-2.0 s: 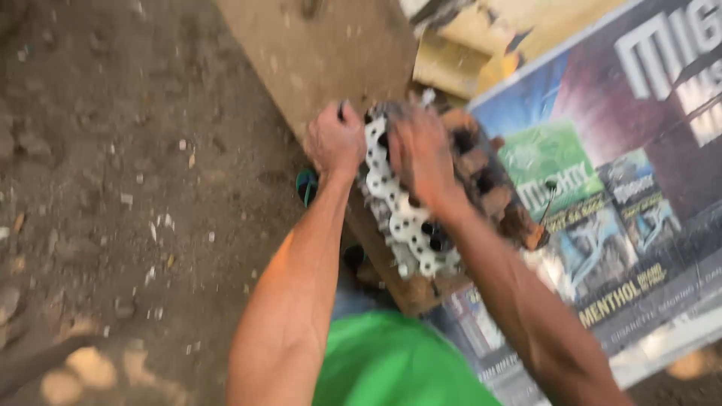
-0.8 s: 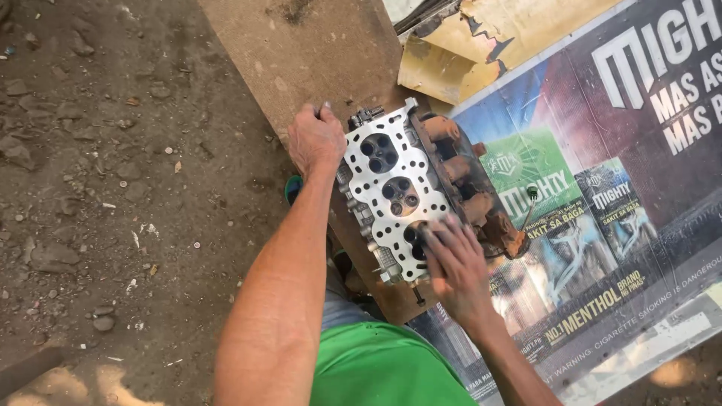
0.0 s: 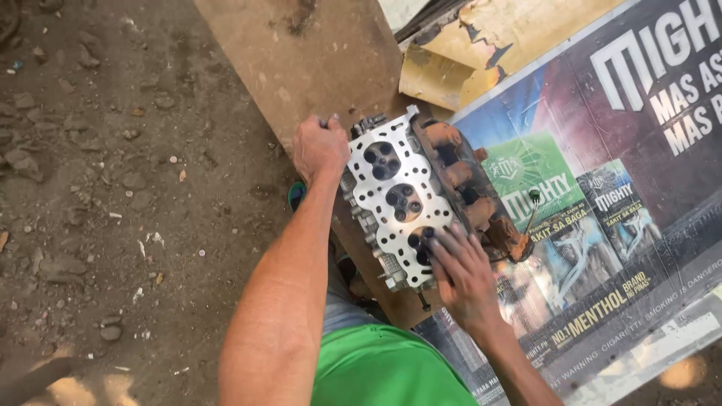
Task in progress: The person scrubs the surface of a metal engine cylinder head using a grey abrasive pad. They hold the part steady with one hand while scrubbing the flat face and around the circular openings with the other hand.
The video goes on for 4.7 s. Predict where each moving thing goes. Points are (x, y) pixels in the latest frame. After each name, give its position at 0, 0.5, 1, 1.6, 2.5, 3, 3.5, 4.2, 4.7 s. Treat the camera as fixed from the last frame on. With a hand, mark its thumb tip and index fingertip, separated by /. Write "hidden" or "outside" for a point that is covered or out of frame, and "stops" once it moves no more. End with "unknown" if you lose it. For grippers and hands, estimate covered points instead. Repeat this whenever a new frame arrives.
grey abrasive pad: (449, 235) (384, 111) (413, 164) (441, 224) (420, 181) (431, 207) (379, 96) (380, 111) (436, 214)
right hand: (432, 264)/(429, 246) (371, 133)/(368, 118) (401, 188)/(396, 174) (423, 249)/(421, 231) (404, 206)/(401, 190) (415, 232)/(410, 213) (363, 117)/(362, 102) (372, 128)/(369, 116) (419, 239)/(417, 224)

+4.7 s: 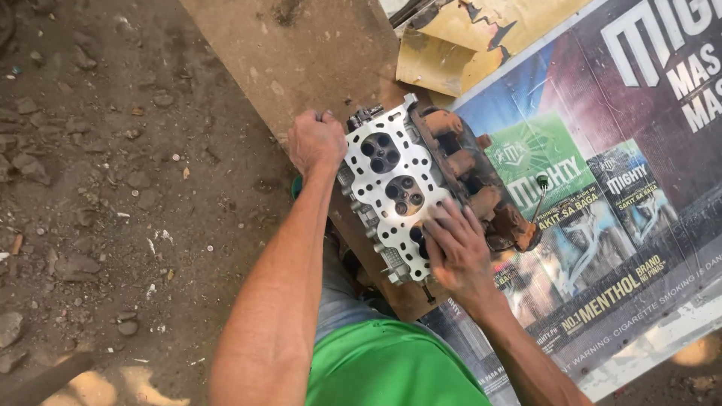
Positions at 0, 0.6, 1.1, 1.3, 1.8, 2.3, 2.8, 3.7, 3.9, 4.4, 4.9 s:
grey abrasive pad: (442, 211) (443, 212) (375, 88) (424, 191) (372, 83) (437, 211) (376, 126) (333, 147) (357, 192) (344, 162) (401, 254)
left hand: (328, 119)/(329, 130) (327, 117)/(331, 130) (329, 114)/(333, 125) (328, 115)/(329, 125) (327, 113)/(330, 125) (326, 120)/(331, 131) (326, 121)/(329, 129) (295, 129)/(309, 138) (305, 130)/(312, 142) (300, 126)/(297, 124) (302, 129)/(301, 124)
right hand: (425, 237)/(422, 223) (422, 240)/(420, 228) (360, 112)/(360, 94) (408, 221)/(404, 203) (356, 105)/(352, 92) (420, 236)/(419, 220) (366, 143)/(362, 131) (320, 164)/(317, 151) (344, 212)/(336, 200) (331, 177)/(328, 167) (385, 280)/(381, 263)

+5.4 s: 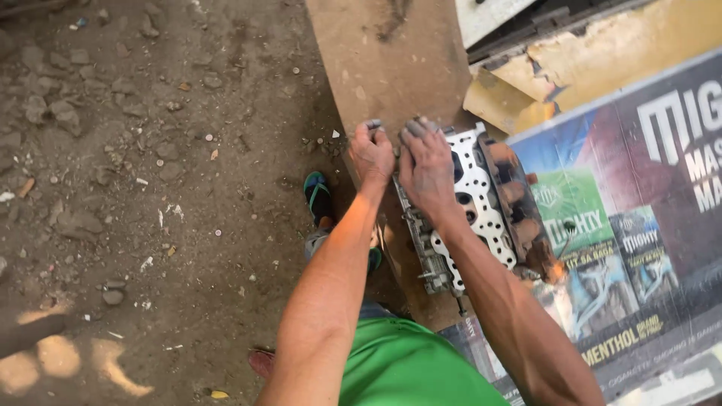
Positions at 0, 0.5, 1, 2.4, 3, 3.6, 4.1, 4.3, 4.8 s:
grey abrasive pad: (415, 129) (433, 170) (449, 238) (424, 176) (409, 116) (420, 149) (459, 255) (436, 196) (442, 227)
right hand: (402, 147)/(401, 133) (416, 188)/(413, 176) (439, 262)/(431, 245) (407, 193)/(402, 179) (396, 133)/(393, 117) (403, 164)/(399, 151) (440, 282)/(437, 263) (421, 217)/(417, 200) (430, 251)/(427, 233)

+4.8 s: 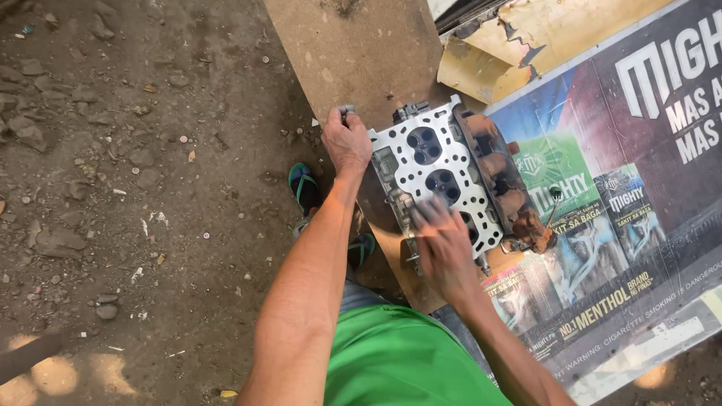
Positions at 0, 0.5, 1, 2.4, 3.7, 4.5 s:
grey abrasive pad: (426, 209) (378, 89) (436, 214) (447, 231) (388, 99) (390, 97)
right hand: (417, 235)/(412, 216) (365, 112)/(360, 95) (414, 236)/(415, 222) (432, 257)/(425, 239) (374, 120)/(370, 105) (371, 118)/(370, 102)

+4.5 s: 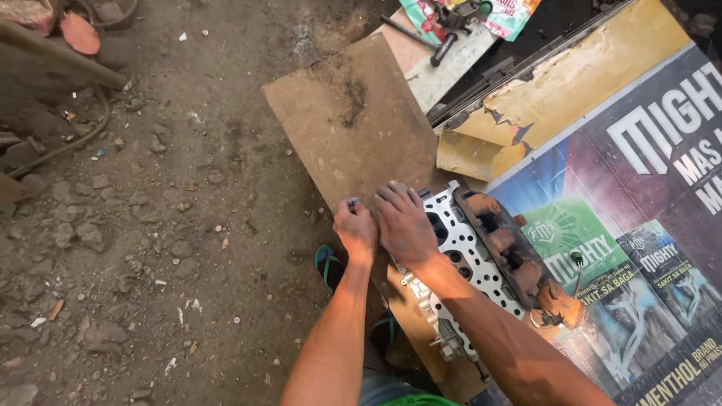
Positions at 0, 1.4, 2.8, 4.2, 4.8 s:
grey abrasive pad: (390, 193) (444, 282) (469, 322) (445, 302) (402, 226)
right hand: (376, 213)/(374, 199) (430, 314)/(427, 286) (454, 350)/(449, 327) (438, 329)/(425, 311) (390, 247)/(383, 233)

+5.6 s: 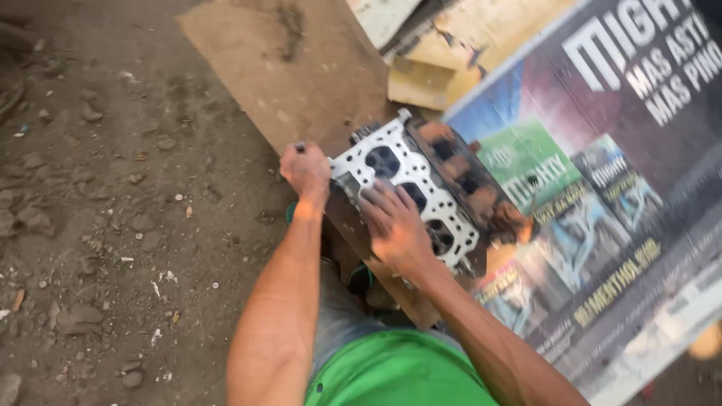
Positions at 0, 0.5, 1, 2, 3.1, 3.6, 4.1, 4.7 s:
grey abrasive pad: (376, 193) (351, 135) (433, 232) (419, 231) (336, 139) (397, 230) (406, 240) (364, 179)
right hand: (363, 217)/(359, 204) (345, 157)/(333, 138) (422, 260)/(412, 237) (407, 260)/(397, 240) (328, 159)/(321, 146) (394, 254)/(380, 237) (399, 267)/(389, 251) (358, 198)/(344, 185)

